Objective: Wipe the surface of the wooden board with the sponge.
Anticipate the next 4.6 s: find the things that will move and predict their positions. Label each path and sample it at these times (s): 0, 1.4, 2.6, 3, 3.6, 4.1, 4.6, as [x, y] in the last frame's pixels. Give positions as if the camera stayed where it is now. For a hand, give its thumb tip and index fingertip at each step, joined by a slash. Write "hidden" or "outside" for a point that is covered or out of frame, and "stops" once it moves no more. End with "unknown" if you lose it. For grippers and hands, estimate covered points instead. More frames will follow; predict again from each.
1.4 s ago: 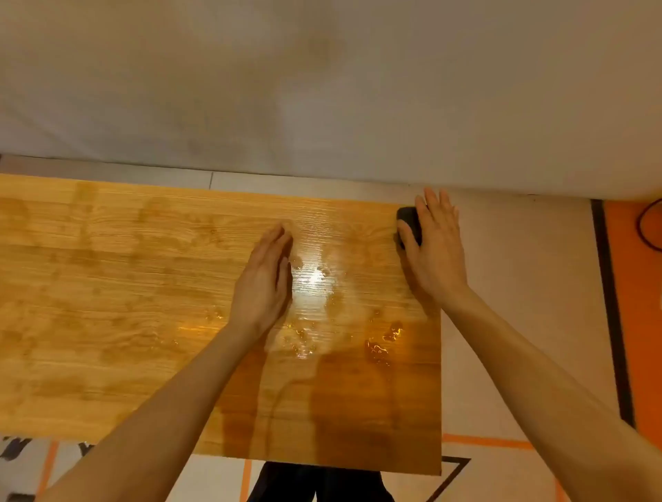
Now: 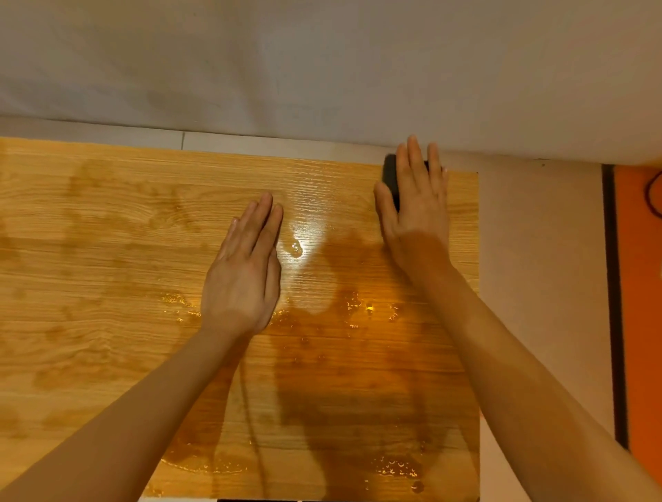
dark gray sponge: [404, 182] [450, 253] [408, 306] [448, 325] [348, 399] [326, 406] [375, 402]
left hand: [272, 246]/[272, 204] [282, 249]/[273, 202] [282, 248]/[272, 202] [282, 250]/[273, 205] [266, 349]/[258, 303] stops
right hand: [385, 180]/[407, 147] [447, 248]/[469, 223] [395, 307]/[410, 278] [442, 323]/[459, 292] [322, 409]/[326, 363] [311, 424]/[306, 393] [356, 419]/[362, 381]

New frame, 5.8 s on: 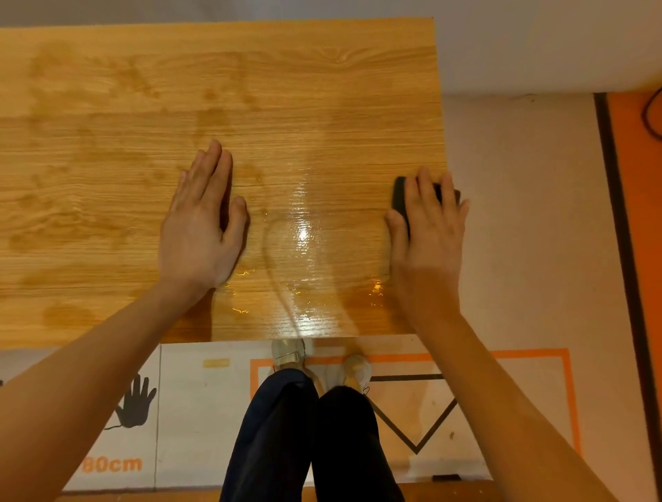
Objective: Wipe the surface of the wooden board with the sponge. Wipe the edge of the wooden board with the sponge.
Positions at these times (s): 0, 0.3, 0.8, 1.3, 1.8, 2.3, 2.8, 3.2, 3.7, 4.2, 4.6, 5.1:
dark gray sponge: [423, 204] [312, 243] [291, 260] [289, 277] [294, 291] [319, 304] [301, 330] [395, 328] [387, 319] [300, 327] [428, 324] [466, 325]
left hand: [236, 193]/[221, 149] [238, 193]/[221, 148] [240, 193]/[221, 148] [240, 258]/[238, 214] [238, 259]/[235, 215] [240, 256]/[237, 210] [240, 259]/[239, 214] [239, 261]/[236, 214] [239, 260]/[237, 214] [239, 259]/[237, 214] [241, 261]/[238, 214] [367, 226]/[373, 173]
right hand: [394, 210]/[415, 174] [301, 264]/[294, 230] [272, 277]/[274, 243] [261, 286]/[267, 256] [271, 299]/[282, 267] [295, 308]/[305, 274] [292, 335]/[288, 305] [394, 343]/[389, 317] [402, 331]/[382, 313] [315, 341]/[284, 317] [426, 343]/[418, 308] [478, 327]/[479, 296]

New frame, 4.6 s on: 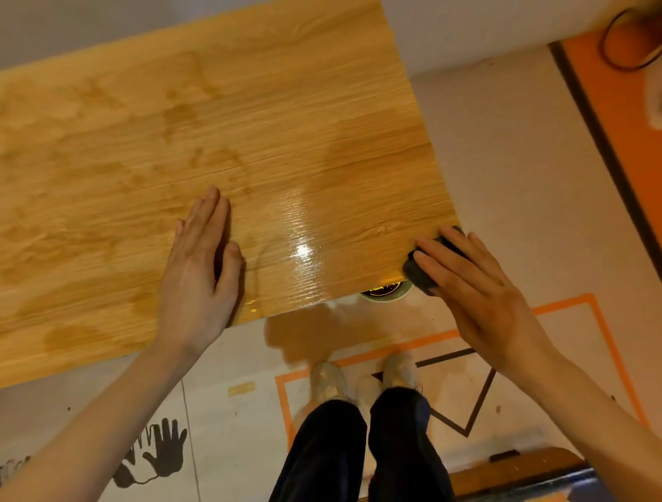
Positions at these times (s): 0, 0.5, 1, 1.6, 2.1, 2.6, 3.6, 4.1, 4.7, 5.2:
dark gray sponge: [434, 261] [473, 252] [489, 216] [462, 174] [435, 128] [425, 120] [392, 26] outside outside outside
left hand: [232, 241]/[220, 197] [348, 175]/[343, 124] [380, 143]/[368, 101] [374, 149]/[362, 108] [378, 145]/[361, 109] [381, 145]/[367, 108] [296, 48]/[284, 11] [298, 46]/[285, 11] [210, 44]/[198, 12] [140, 78]/[125, 47]
right hand: [438, 281]/[420, 246] [485, 251]/[478, 220] [491, 220]/[479, 197] [466, 174]/[452, 152] [429, 136]/[438, 111] [417, 123]/[428, 108] [393, 8]/[378, 10] outside outside outside/[290, 3]

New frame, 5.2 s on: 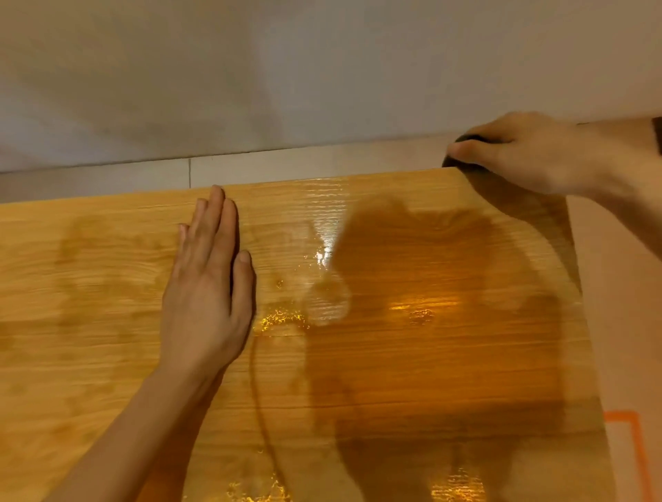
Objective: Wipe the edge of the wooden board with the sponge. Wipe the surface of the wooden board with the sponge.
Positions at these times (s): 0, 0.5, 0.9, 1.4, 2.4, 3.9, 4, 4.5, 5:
dark gray sponge: [469, 152] [322, 167] [247, 169] [363, 171] [296, 285] [209, 332] [248, 336] [219, 367] [228, 387]
left hand: [239, 250]/[224, 198] [240, 249]/[223, 196] [171, 291]/[152, 238] [148, 311]/[124, 259] [146, 306]/[119, 256] [142, 307]/[114, 258] [143, 308]/[113, 258] [129, 338]/[112, 283] [152, 447]/[143, 387]
right hand: [440, 143]/[441, 166] [292, 160]/[307, 173] [220, 164]/[248, 186] [347, 165]/[352, 140] [277, 302]/[269, 253] [179, 346]/[192, 298] [231, 350]/[239, 299] [194, 387]/[207, 335] [200, 406]/[215, 349]

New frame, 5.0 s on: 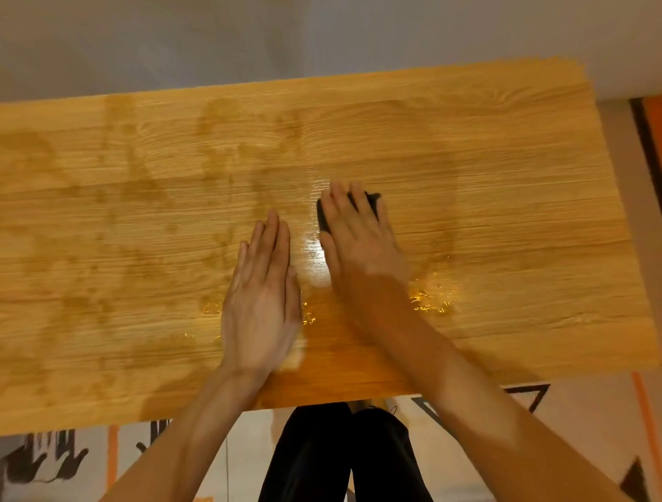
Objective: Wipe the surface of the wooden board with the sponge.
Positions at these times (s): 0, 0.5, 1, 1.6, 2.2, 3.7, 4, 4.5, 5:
dark gray sponge: [348, 217] [375, 185] [415, 192] [492, 219] [528, 280] [341, 328] [492, 325] [438, 358] [425, 378]
left hand: [288, 265]/[280, 220] [291, 267]/[279, 221] [297, 267]/[280, 220] [301, 267]/[280, 221] [301, 268]/[280, 220] [249, 329]/[238, 279] stops
right hand: [329, 228]/[334, 192] [357, 191]/[364, 155] [400, 197]/[407, 162] [480, 224]/[484, 186] [512, 290]/[521, 251] [314, 343]/[327, 295] [474, 326]/[495, 289] [427, 362]/[434, 316] [421, 384]/[410, 344]

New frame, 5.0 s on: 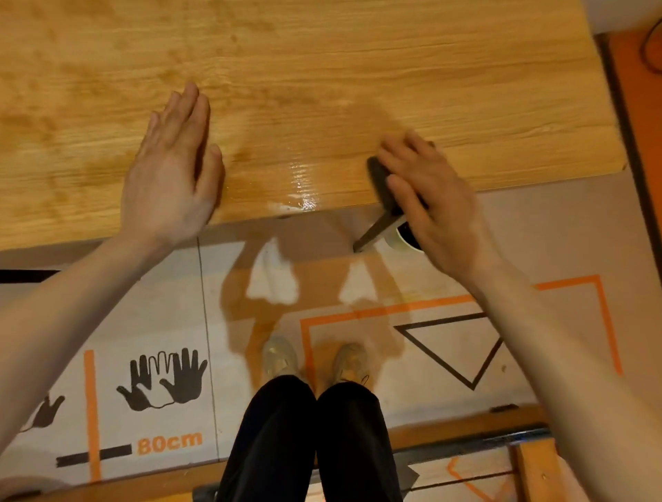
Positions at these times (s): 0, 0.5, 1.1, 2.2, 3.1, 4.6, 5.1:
dark gray sponge: [397, 179] [385, 190] [287, 201] [122, 217] [231, 180] [125, 163] [117, 115]
left hand: [212, 140]/[195, 90] [213, 142]/[196, 91] [212, 138]/[197, 90] [48, 146]/[41, 100] [53, 151]/[38, 104] [49, 150]/[42, 103] [57, 156]/[48, 109]
right hand: [392, 178]/[381, 151] [389, 211]/[377, 178] [304, 218]/[280, 184] [148, 236]/[102, 201] [207, 201]/[206, 160] [101, 171]/[109, 134] [84, 120]/[98, 88]

